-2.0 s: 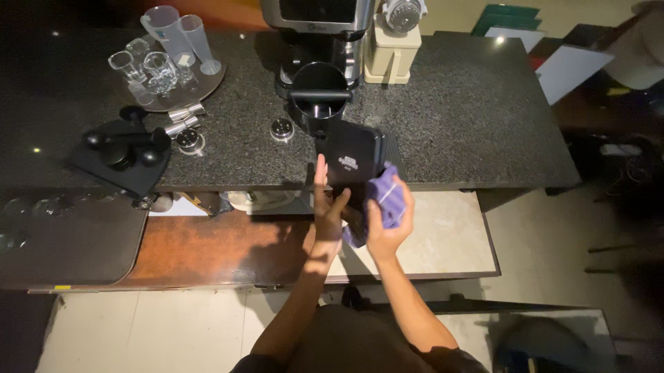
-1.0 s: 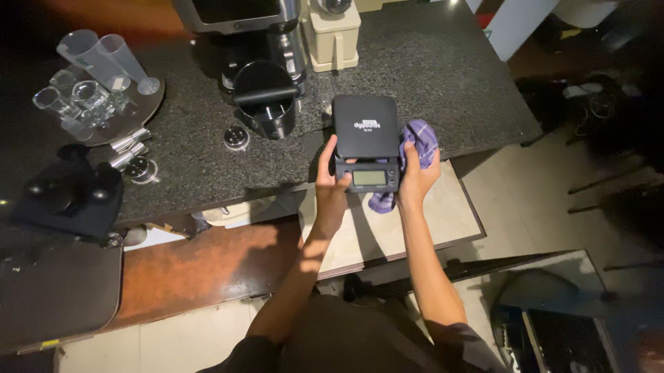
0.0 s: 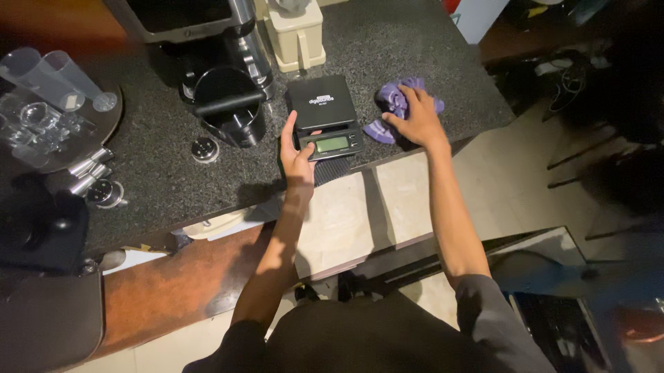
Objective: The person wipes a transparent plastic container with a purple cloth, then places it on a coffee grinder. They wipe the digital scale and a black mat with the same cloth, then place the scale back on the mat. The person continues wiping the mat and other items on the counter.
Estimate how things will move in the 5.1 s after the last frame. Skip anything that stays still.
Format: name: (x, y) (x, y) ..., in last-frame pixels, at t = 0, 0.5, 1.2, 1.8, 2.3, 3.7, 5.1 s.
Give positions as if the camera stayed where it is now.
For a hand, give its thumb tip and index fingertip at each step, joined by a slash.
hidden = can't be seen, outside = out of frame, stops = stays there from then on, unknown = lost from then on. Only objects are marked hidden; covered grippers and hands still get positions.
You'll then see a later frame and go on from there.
black digital scale: (325, 117) (325, 115) (322, 116) (317, 120) (314, 117) (302, 108) (302, 108)
black ribbed square mat: (329, 170) (329, 170) (304, 168) (282, 178) (271, 179) (293, 144) (308, 104)
left hand: (314, 148)/(294, 113) (315, 145)/(296, 111) (329, 177)/(294, 134) (301, 196)/(300, 163) (275, 198)/(284, 165) (279, 145)/(287, 136) (286, 122)/(282, 93)
right hand: (386, 118)/(401, 86) (363, 122)/(366, 109) (353, 124)/(353, 110) (327, 143)/(346, 107) (324, 156)/(333, 107) (337, 145)/(334, 114) (346, 120)/(346, 95)

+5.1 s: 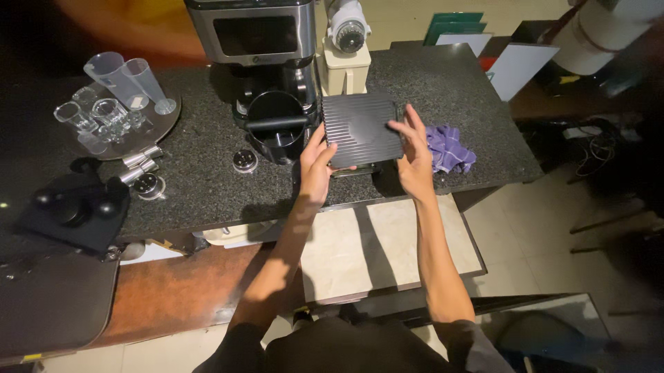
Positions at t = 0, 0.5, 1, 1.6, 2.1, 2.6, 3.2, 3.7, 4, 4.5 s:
purple checked cloth: (448, 150) (448, 150) (448, 150) (437, 154) (451, 171) (378, 172) (320, 222) (297, 231) (289, 232) (301, 230)
black ribbed square mat: (361, 130) (371, 128) (357, 133) (378, 146) (377, 145) (338, 173) (295, 215) (289, 217) (296, 219) (281, 228)
left hand: (334, 143)/(334, 117) (351, 149)/(334, 123) (337, 142)/(350, 138) (339, 143)/(367, 132) (329, 145)/(376, 127) (305, 169)/(338, 152) (258, 216)/(294, 188) (246, 229)/(274, 185) (250, 233)/(279, 194) (241, 239)/(269, 192)
right hand: (388, 149)/(392, 127) (401, 145)/(403, 129) (371, 169)/(367, 158) (419, 172)/(440, 143) (465, 164)/(462, 161) (384, 171)/(407, 144) (339, 218)/(323, 196) (296, 251)/(293, 230) (288, 250)/(282, 226) (303, 237)/(296, 214)

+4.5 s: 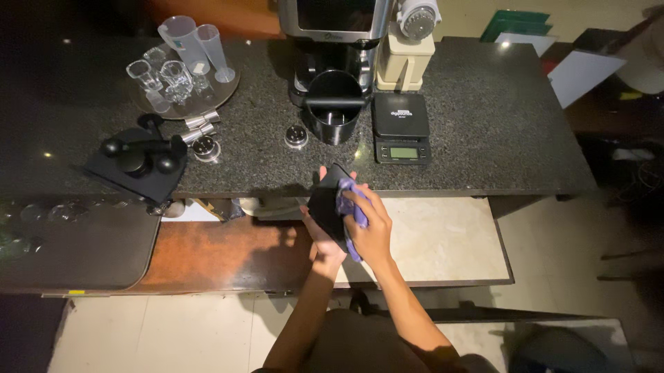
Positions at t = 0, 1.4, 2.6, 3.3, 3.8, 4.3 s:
purple checked cloth: (352, 210) (361, 213) (360, 226) (348, 245) (346, 234) (354, 237)
black ribbed square mat: (333, 205) (343, 212) (348, 210) (343, 199) (357, 201) (364, 203)
left hand: (297, 209)/(324, 169) (316, 216)/(337, 180) (318, 216)/(343, 179) (302, 206)/(327, 172) (315, 208)/(343, 178) (328, 202)/(351, 175)
right hand: (350, 217)/(348, 194) (361, 218)/(361, 199) (363, 229)/(360, 206) (352, 242)/(348, 217) (347, 231)/(337, 205) (352, 226)/(342, 205)

